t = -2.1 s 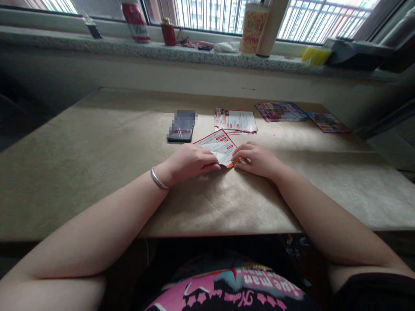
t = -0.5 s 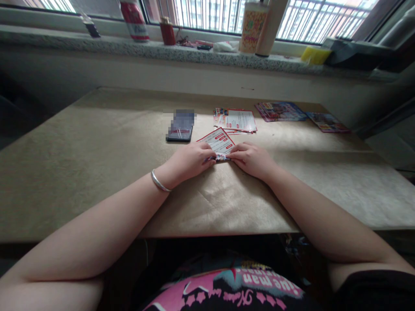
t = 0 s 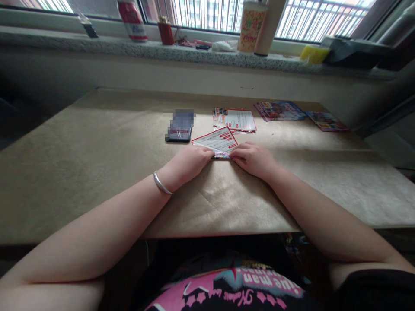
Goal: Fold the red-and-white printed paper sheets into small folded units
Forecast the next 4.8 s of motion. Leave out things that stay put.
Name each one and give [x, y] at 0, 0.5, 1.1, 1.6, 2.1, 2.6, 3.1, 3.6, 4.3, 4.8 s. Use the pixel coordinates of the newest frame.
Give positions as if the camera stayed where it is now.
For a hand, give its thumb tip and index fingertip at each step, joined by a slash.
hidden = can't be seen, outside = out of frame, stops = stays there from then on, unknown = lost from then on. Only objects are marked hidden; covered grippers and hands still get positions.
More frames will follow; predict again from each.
left hand: [209, 157]/[215, 155] [209, 158]/[214, 156] [208, 157]/[212, 156] [217, 161]/[217, 155] [221, 165]/[225, 154] [226, 168]/[228, 154] stops
right hand: [234, 158]/[229, 158] [234, 158]/[230, 160] [234, 156]/[231, 158] [234, 156]/[230, 158] [241, 156]/[236, 157] [243, 156]/[238, 158] [242, 156]/[235, 158] [247, 157]/[238, 159] [261, 152]/[254, 157] [241, 158]/[232, 159]

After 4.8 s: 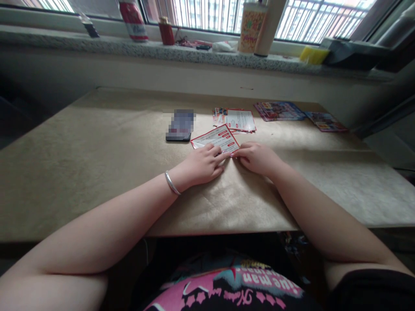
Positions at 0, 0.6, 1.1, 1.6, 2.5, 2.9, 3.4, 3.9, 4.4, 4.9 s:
left hand: [225, 168]/[230, 155] [224, 167]/[228, 158] [218, 163]/[219, 160] [207, 161]/[201, 164] [210, 162]/[211, 160] [215, 164]/[220, 159] [211, 162]/[216, 161] [204, 160]/[209, 163] [201, 159]/[201, 163] [200, 160]/[202, 165]
right hand: [241, 157]/[231, 158] [238, 157]/[233, 160] [237, 157]/[232, 159] [238, 156]/[233, 159] [237, 156]/[235, 156] [230, 159]/[222, 158] [234, 160]/[221, 158] [239, 159]/[226, 158] [248, 155]/[236, 157] [257, 151]/[248, 157]

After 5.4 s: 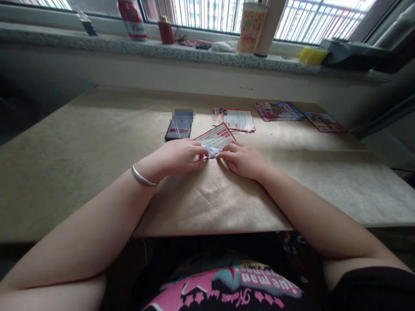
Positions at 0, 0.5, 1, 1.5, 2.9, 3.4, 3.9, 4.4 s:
red-and-white printed paper sheet: [217, 140] [217, 139] [218, 142] [222, 144] [224, 145] [227, 146] [230, 147] [234, 149]
left hand: [204, 160]/[207, 159] [204, 163]/[209, 161] [205, 159]/[201, 163] [218, 171]/[224, 163] [218, 168]/[220, 150] [213, 158]/[220, 155] [212, 158]/[221, 153] [217, 172]/[224, 154]
right hand: [227, 160]/[217, 159] [229, 160]/[217, 158] [239, 151]/[232, 151] [244, 145]/[234, 143] [232, 162]/[229, 158] [233, 161]/[232, 162] [231, 162]/[233, 163] [235, 155]/[238, 159]

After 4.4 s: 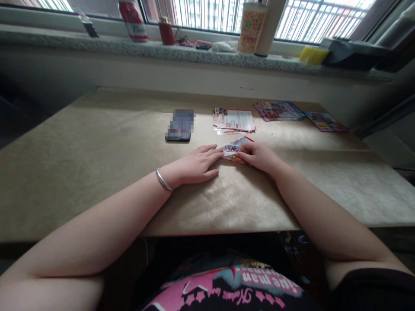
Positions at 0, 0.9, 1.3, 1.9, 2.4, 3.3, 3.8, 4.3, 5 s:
left hand: [217, 172]/[224, 154] [222, 181]/[231, 156] [223, 176]/[228, 156] [223, 177]/[229, 156] [223, 172]/[228, 157] [223, 171]/[228, 157] [222, 171]/[228, 157] [221, 168]/[227, 157] [221, 167]/[226, 158]

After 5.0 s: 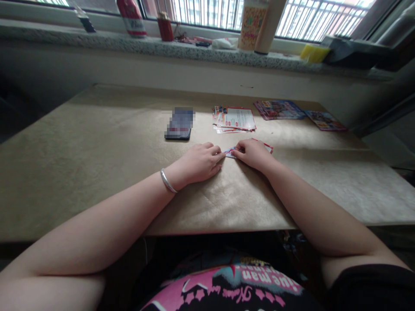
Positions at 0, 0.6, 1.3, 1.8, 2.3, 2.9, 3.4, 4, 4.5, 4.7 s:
red-and-white printed paper sheet: [231, 152] [230, 152] [229, 153] [260, 147] [262, 148] [261, 147] [261, 147] [230, 145] [234, 146] [234, 146]
left hand: [221, 166]/[226, 157] [217, 161]/[216, 159] [218, 164]/[224, 158] [220, 163]/[225, 158] [220, 163]/[225, 158] [217, 160]/[216, 159] [214, 158]/[215, 157] [222, 170]/[225, 157] [221, 168]/[226, 160] [222, 169]/[225, 160]

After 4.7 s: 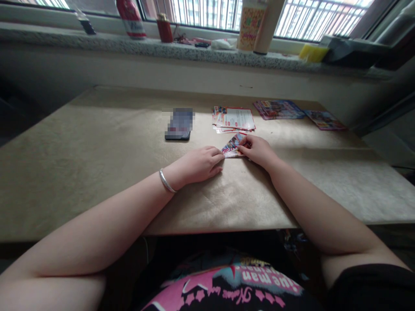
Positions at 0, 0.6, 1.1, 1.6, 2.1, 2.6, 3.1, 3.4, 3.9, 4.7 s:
left hand: [221, 169]/[224, 160] [224, 170]/[227, 158] [222, 168]/[224, 162] [220, 169]/[223, 163] [216, 165]/[218, 167] stops
right hand: [238, 147]/[240, 148] [231, 156]/[230, 158] [233, 155]/[225, 159] [235, 158]/[227, 161] [239, 155]/[233, 158] [252, 150]/[244, 150] [261, 148]/[253, 150] [244, 151]/[238, 153] [230, 163]/[220, 162] [238, 158]/[228, 161]

